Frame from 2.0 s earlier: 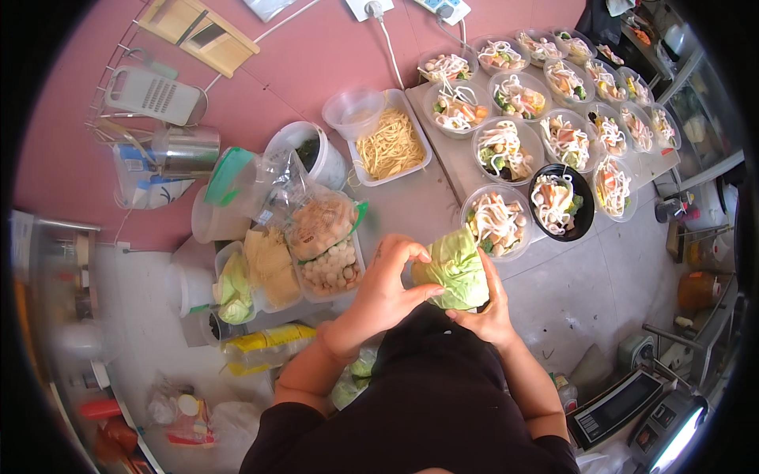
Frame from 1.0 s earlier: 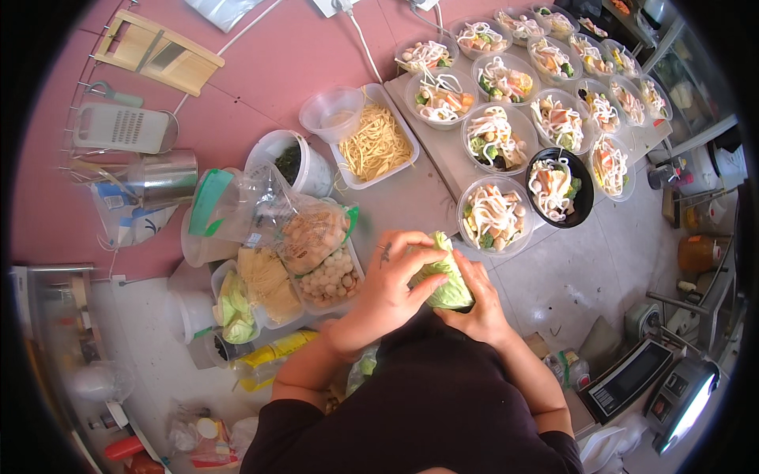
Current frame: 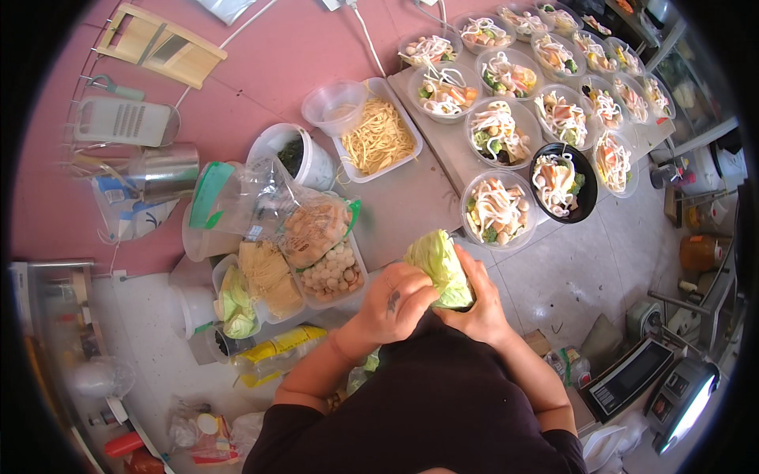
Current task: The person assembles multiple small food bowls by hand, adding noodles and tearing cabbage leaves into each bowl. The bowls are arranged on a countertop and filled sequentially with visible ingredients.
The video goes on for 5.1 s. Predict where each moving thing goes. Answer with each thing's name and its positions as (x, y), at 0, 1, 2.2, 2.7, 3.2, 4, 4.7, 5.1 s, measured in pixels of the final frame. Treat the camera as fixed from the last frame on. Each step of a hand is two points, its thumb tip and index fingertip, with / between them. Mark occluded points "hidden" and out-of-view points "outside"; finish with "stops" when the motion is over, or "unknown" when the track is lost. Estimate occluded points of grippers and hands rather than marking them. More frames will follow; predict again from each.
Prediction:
cabbage wedge: (441, 269) (434, 279) (433, 271) (426, 266) (448, 248) (450, 245) (455, 246) (456, 247)
small cabbage scrap: hidden hidden hidden hidden (367, 212) (384, 219) stops
small cabbage scrap: hidden hidden hidden hidden hidden hidden (381, 260) (389, 203)
left hand: (427, 292)/(433, 288) (431, 294)/(419, 246) (410, 272)/(406, 259) (408, 272)/(401, 260) (372, 222)/(360, 194) (416, 264)/(404, 255) (353, 236)/(354, 233) (407, 239)/(399, 212)
right hand: (441, 308)/(456, 245) (444, 311)/(449, 261) (438, 310)/(443, 245) (429, 302)/(436, 242) (461, 284)/(465, 226) (450, 286)/(473, 229) (470, 272)/(469, 227) (466, 281)/(474, 228)

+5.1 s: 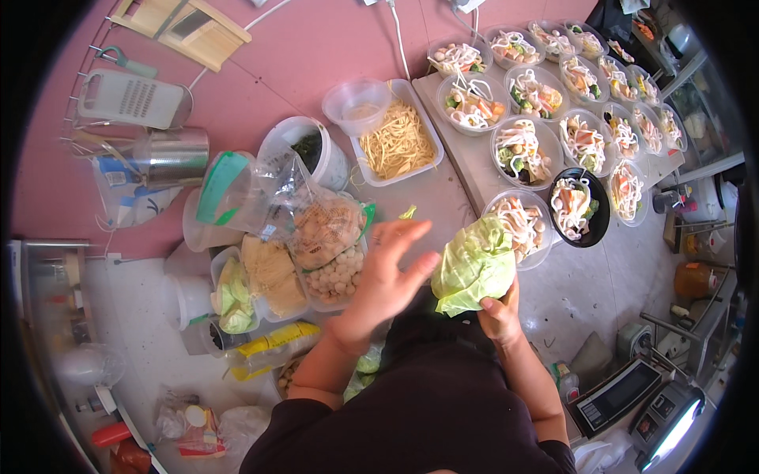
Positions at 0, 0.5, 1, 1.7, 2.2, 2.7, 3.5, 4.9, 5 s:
cabbage wedge: (476, 264) (473, 266) (488, 266) (481, 271) (477, 274) (506, 291) (520, 258) (385, 193) (374, 198)
large green cabbage leaf: hidden hidden hidden hidden hidden hidden hidden (524, 284) (573, 272)
left hand: (431, 255)/(426, 227) (436, 267)/(431, 253) (368, 223)/(351, 199) (460, 296)/(454, 262) (456, 299)/(455, 267) (473, 325)/(469, 322) (508, 273)/(520, 248) (369, 215)/(379, 186) (356, 219)/(364, 184)
right hand: (484, 300)/(492, 246) (473, 305)/(498, 248) (499, 297)/(509, 249) (475, 307)/(505, 257) (468, 302)/(499, 258) (537, 295)/(534, 268) (554, 284)/(554, 249) (548, 289)/(555, 278) (587, 280)/(594, 267)

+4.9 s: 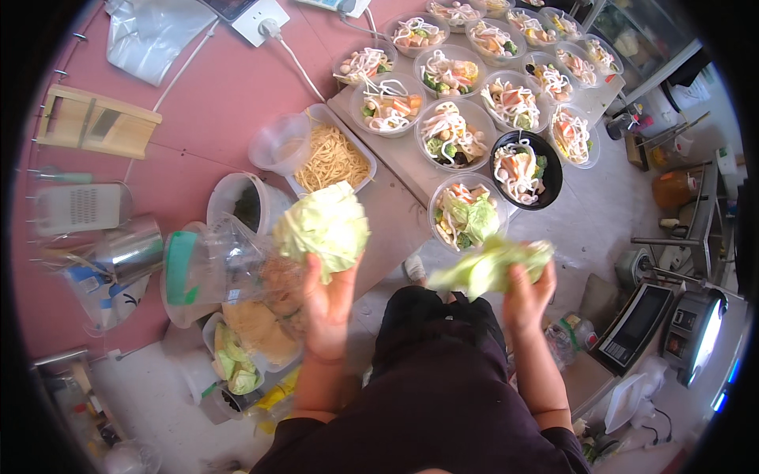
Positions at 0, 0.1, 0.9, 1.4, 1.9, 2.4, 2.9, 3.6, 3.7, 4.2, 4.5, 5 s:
cabbage wedge: (323, 228) (314, 236) (360, 239) (357, 237) (332, 238) (334, 235) (451, 247) (480, 231) (490, 247) (547, 219) (544, 223) (520, 231)
large green cabbage leaf: (492, 265) (539, 236) (458, 137) stops
torn cabbage strip: hidden hidden hidden hidden (348, 261) (485, 253) hidden hidden hidden hidden hidden hidden
small pale green cabbage leaf: hidden hidden hidden hidden hidden hidden hidden (466, 203) (460, 198) (386, 131) (375, 99) (385, 99)
left hand: (311, 256)/(316, 221) (301, 263)/(302, 225) (346, 261)/(354, 217) (366, 248)/(345, 218) (336, 232)/(323, 222) (283, 221)/(316, 206) (422, 232)/(435, 192) (475, 214)/(471, 187) (471, 210)/(465, 182) (380, 117)/(363, 108) (374, 97)/(353, 89) (496, 233)/(498, 162)
right hand: (514, 264)/(519, 252) (554, 241)/(558, 225) (407, 254)/(419, 189) (406, 241)/(402, 220) (358, 268)/(364, 262) (506, 256)/(506, 239) (500, 313)/(512, 241) (475, 274)/(501, 245) (475, 268)/(503, 241) (555, 238)/(563, 220) (555, 245)/(561, 226) (514, 276)/(535, 235)

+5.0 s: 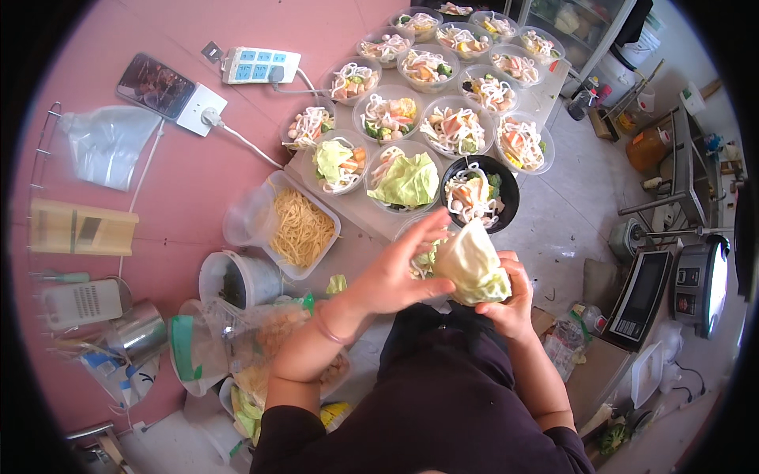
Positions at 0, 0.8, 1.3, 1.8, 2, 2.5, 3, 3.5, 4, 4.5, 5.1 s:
cabbage wedge: (473, 265) (456, 311) (426, 312) (427, 289) (411, 295) (405, 293) (417, 311) (414, 294) (459, 316) (451, 336) (519, 312)
pale cabbage leaf piece: hidden hidden hidden hidden hidden hidden hidden hidden (367, 295) (412, 286) (338, 275)
left hand: (445, 277)/(436, 208) (436, 316)/(431, 279) (413, 283)/(381, 277) (348, 288)/(317, 267) (421, 333)/(381, 262) (416, 323)/(368, 286) (404, 337)/(414, 324) (388, 342)/(389, 338) (352, 305)/(344, 286) (373, 295)/(378, 284) (307, 285)/(312, 269)
right hand: (474, 310)/(490, 265) (462, 337)/(471, 307) (450, 303)/(443, 286) (451, 299)/(448, 272) (421, 333)/(429, 284) (433, 321)/(434, 286) (423, 302)/(416, 285) (432, 268)/(419, 261) (483, 279)/(433, 274) (471, 310)/(435, 293) (550, 278)/(509, 255)

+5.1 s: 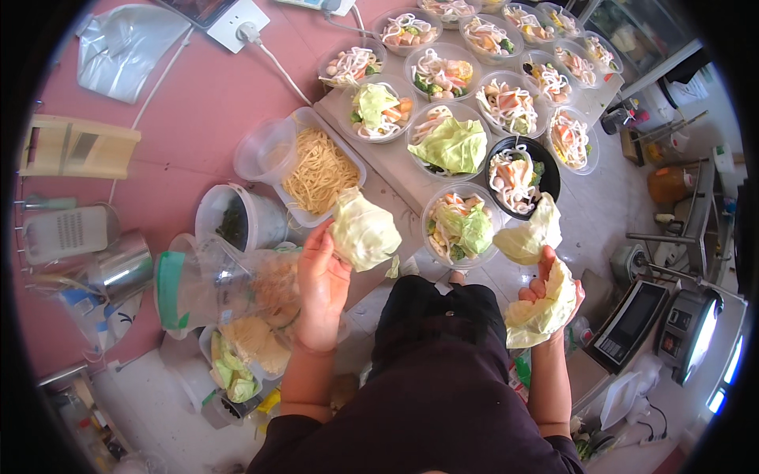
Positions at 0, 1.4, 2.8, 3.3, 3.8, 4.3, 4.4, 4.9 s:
cabbage wedge: (542, 308) (582, 228) (582, 195) (565, 150) (560, 158) (554, 153) (553, 154) (565, 149)
pale cabbage leaf piece: (363, 230) (468, 225) stops
whitish cabbage leaf piece: (530, 235) (540, 166) (518, 172) stops
left hand: (327, 235)/(334, 219) (456, 187)/(452, 182) (585, 236)/(566, 239) (565, 171)/(542, 171) (554, 178)/(533, 166) (567, 177)/(541, 154) (554, 182)/(540, 159) (549, 165)/(530, 156)
right hand: (579, 283)/(544, 248) (581, 180)/(541, 169) (592, 170)/(577, 140) (565, 127)/(550, 89) (589, 161)/(531, 115) (542, 124)/(522, 140) (547, 128)/(524, 141) (564, 130)/(541, 146)

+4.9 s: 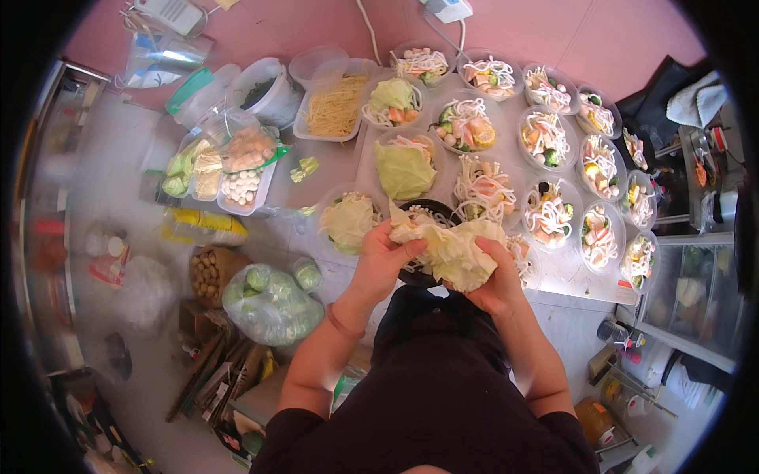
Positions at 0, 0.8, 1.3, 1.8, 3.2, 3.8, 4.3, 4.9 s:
cabbage wedge: (463, 252) (544, 263) (484, 260) (495, 289) (551, 252) (534, 262) (523, 268) (519, 268)
long pale cabbage leaf: (415, 229) (495, 194) stops
yellowish cabbage leaf: hidden hidden hidden (478, 299) (499, 275) (537, 295) stops
left hand: (424, 242)/(423, 223) (488, 227)/(495, 196) (470, 273)/(467, 229) (463, 288)/(466, 290) (487, 236)/(497, 227) (513, 276)/(527, 259) (506, 281)/(521, 265) (498, 283)/(514, 270)
right hand: (481, 240)/(453, 232) (574, 269)/(542, 246) (478, 285)/(490, 256) (491, 287)/(517, 269) (549, 260)/(567, 243) (536, 278)/(554, 273) (529, 275)/(537, 262) (533, 255)/(532, 250)

